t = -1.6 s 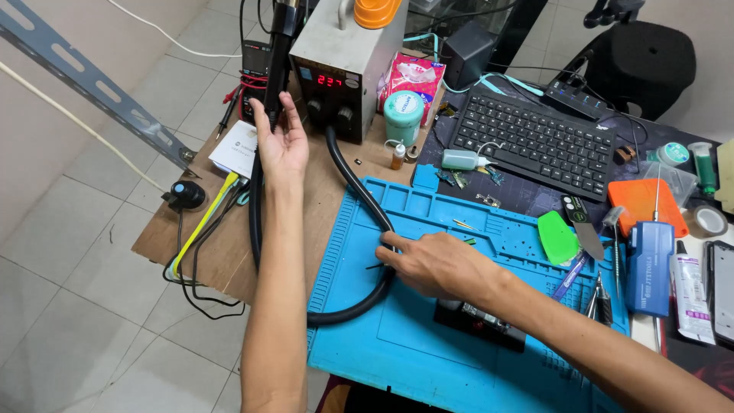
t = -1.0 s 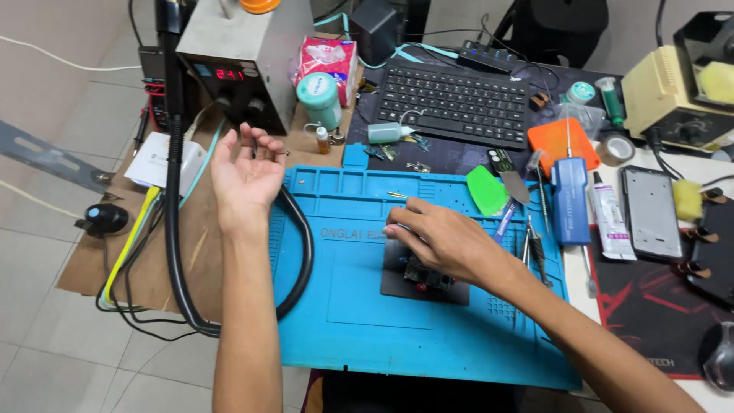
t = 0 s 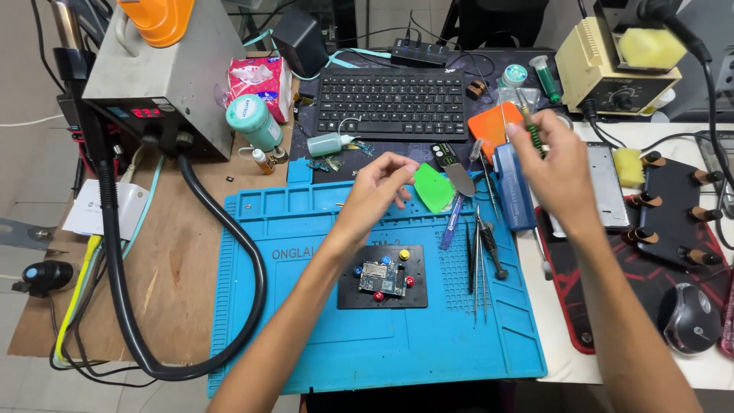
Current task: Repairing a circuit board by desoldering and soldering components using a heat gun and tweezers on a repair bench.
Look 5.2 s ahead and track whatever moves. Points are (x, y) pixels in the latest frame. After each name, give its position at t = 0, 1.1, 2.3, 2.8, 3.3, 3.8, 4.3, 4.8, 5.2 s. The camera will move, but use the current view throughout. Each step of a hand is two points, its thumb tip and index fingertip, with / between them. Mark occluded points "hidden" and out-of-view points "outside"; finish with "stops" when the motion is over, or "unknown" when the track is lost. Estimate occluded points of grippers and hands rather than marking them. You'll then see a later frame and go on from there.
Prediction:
clear plastic blade case: (516, 101) (521, 95) (521, 76) (580, 25) (435, 121) (418, 173) stops
green-handled precision knife: (532, 131) (548, 112) (575, 92) (644, 63) (502, 111) (457, 177) (452, 178) stops
orange square pad: (495, 126) (503, 130) (459, 133) stops
small metal knife blade: (517, 96) (540, 88) (584, 36) outside (516, 61) (442, 148) hidden hidden hidden
left hand: (414, 167)/(418, 166) (490, 118)/(496, 103) (433, 140)/(439, 126) (403, 157)/(410, 143) (371, 145)/(387, 133) (400, 189)/(409, 181) stops
right hand: (509, 132)/(512, 136) (535, 114)/(537, 119) (540, 87)/(544, 90) (608, 30)/(612, 31) (462, 111)/(458, 106) (428, 167)/(438, 146) (431, 170)/(438, 149) (428, 169)/(432, 147) (432, 169)/(441, 145)

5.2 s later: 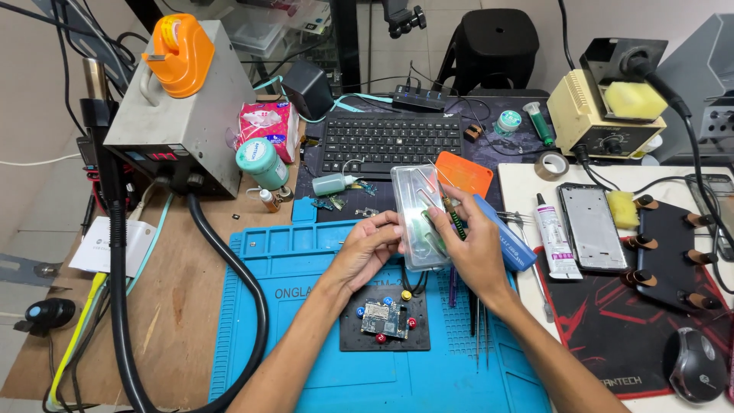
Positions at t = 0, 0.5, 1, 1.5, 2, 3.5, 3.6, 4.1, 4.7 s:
left hand: (405, 231)/(408, 224) (401, 225)/(408, 221) (402, 225)/(407, 225) (401, 229)/(401, 227) (404, 224)/(404, 222) (394, 216)/(398, 219) stops
right hand: (435, 211)/(443, 188) (429, 215)/(435, 188) (428, 216)/(432, 193) (427, 216)/(430, 194) (426, 210)/(430, 186) (390, 258)/(435, 195) (388, 262)/(436, 198) (397, 250)/(436, 205) (400, 248)/(438, 204)

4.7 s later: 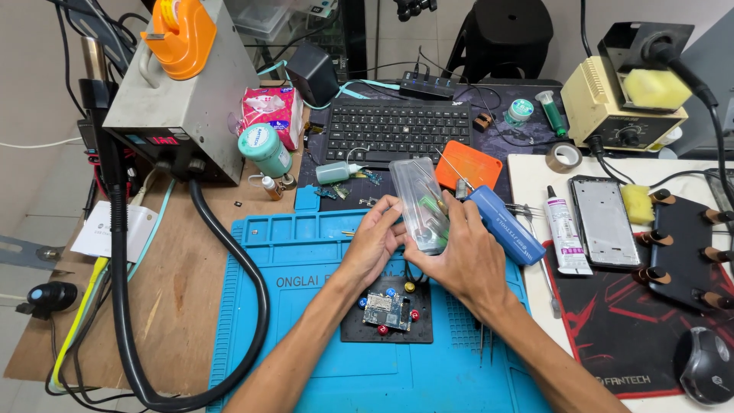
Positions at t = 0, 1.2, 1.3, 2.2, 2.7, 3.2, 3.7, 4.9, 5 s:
clear plastic blade case: (420, 205) (401, 201) (401, 201) (404, 199) (406, 198) (412, 200) (417, 203) (420, 195) (420, 195)
green-handled precision knife: hidden hidden hidden (459, 218) (445, 225) stops
left hand: (401, 206)/(405, 211) (365, 198)/(369, 204) (365, 200)/(368, 206) (377, 200)/(384, 206) (382, 200)/(389, 206) (389, 204)/(396, 210) (393, 207)/(399, 212) (420, 213)/(428, 210) (414, 209)/(421, 208)
right hand: (405, 239)/(445, 195) (416, 230)/(446, 199) (417, 230)/(445, 202) (437, 209)/(429, 204) (430, 215)/(426, 211) (423, 222)/(429, 219) (433, 219)/(433, 226) (426, 217)/(426, 223) (425, 214)/(428, 218)

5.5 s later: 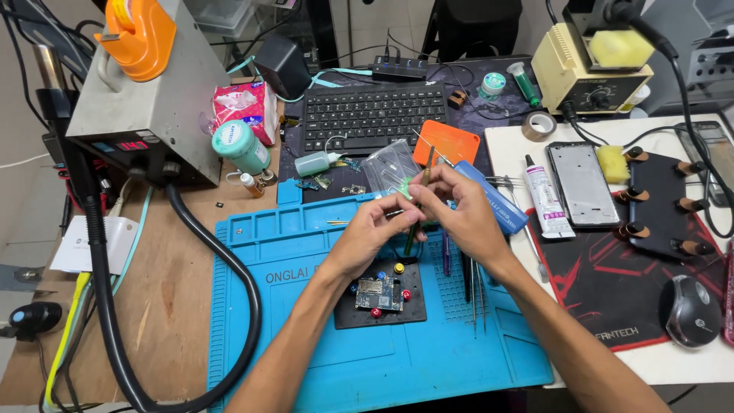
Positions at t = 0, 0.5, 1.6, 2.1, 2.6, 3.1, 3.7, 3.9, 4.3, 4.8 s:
green-handled precision knife: (419, 204) (501, 250) (527, 251) (451, 234) (401, 226) (443, 192) (414, 213) (416, 227) (414, 232) (407, 217)
small metal knife blade: hidden hidden hidden hidden hidden (381, 192) (361, 202) stops
small metal knife blade: (431, 154) (533, 226) (560, 224) (482, 191) (453, 167) (426, 143) (407, 170) (401, 178) (389, 195) (390, 196)
left hand: (419, 214)/(421, 219) (493, 273)/(490, 285) (523, 274)/(518, 284) (459, 241)/(464, 242) (414, 203)/(417, 205) (375, 183)/(382, 185) (397, 203)/(389, 201) (394, 199)/(384, 199) (397, 202)/(385, 201) (390, 197)/(382, 198)
right hand: (408, 190)/(407, 182) (639, 269)/(655, 262) (648, 292)/(680, 279) (488, 245)/(471, 216) (409, 188)/(385, 178) (440, 177)/(438, 158) (407, 209)/(404, 208) (406, 209)/(399, 220) (407, 211)/(392, 229) (402, 215)/(397, 236)

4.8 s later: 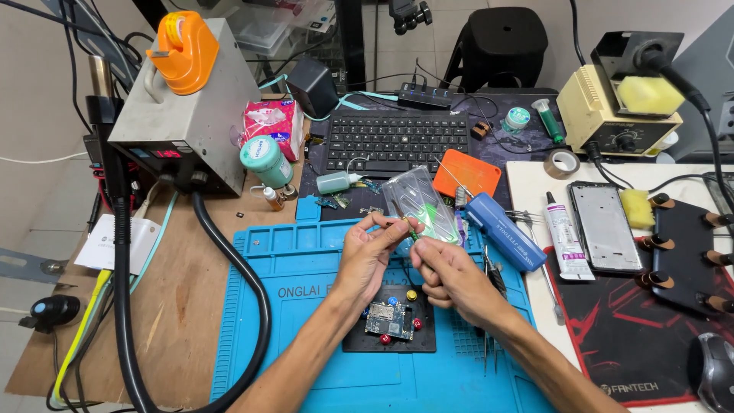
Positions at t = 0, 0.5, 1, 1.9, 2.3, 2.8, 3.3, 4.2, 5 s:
green-handled precision knife: (422, 245) (419, 241) (429, 246) (434, 245) (435, 246) (438, 252) stops
small metal knife blade: (378, 226) hidden hidden hidden hidden hidden hidden (411, 236) (414, 239)
small metal knife blade: (407, 223) (396, 213) (406, 230) (405, 225) (411, 228) (370, 216) (377, 227) hidden hidden
left hand: (407, 224)/(399, 224) (397, 213)/(384, 214) (414, 228)/(401, 229) (405, 224)/(395, 227) (415, 228)/(404, 232) (370, 214)/(368, 214) (375, 214)/(373, 210) (407, 236)/(410, 228) (409, 239)/(413, 233)
right hand: (417, 243)/(411, 263) (417, 244)/(405, 258) (414, 242)/(409, 249) (417, 240)/(416, 237) (416, 240)/(418, 241) (420, 244)/(424, 245) (422, 239)/(420, 233) (426, 245)/(421, 241) (428, 241)/(419, 242)

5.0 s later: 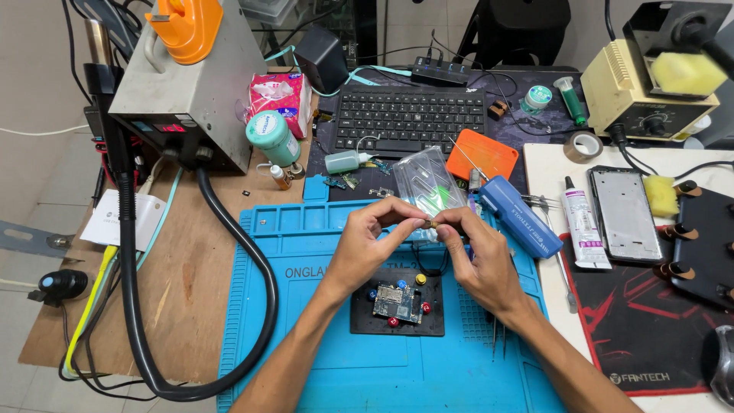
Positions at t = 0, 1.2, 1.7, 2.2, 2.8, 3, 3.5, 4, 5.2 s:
green-handled precision knife: (456, 235) (458, 235) (456, 234) (456, 234) (447, 236) (448, 230) (447, 225) (446, 232) (476, 209)
small metal knife blade: (427, 221) (425, 219) (427, 220) (422, 218) (421, 224) (420, 218) (419, 214) (420, 218) (444, 202)
left hand: (421, 222)/(426, 216) (420, 222)/(426, 216) (420, 221)/(426, 216) (409, 205)/(417, 179) (424, 220)/(424, 218) (432, 224)/(425, 213) (426, 215)/(420, 210) (427, 217)/(423, 210) (417, 204)/(419, 181)
right hand: (441, 224)/(431, 225) (442, 219)/(431, 222) (439, 221)/(432, 223) (437, 221)/(433, 222) (433, 225)/(427, 226) (438, 222)/(430, 220) (438, 225)/(437, 217) (429, 230)/(431, 228) (462, 207)/(455, 203)

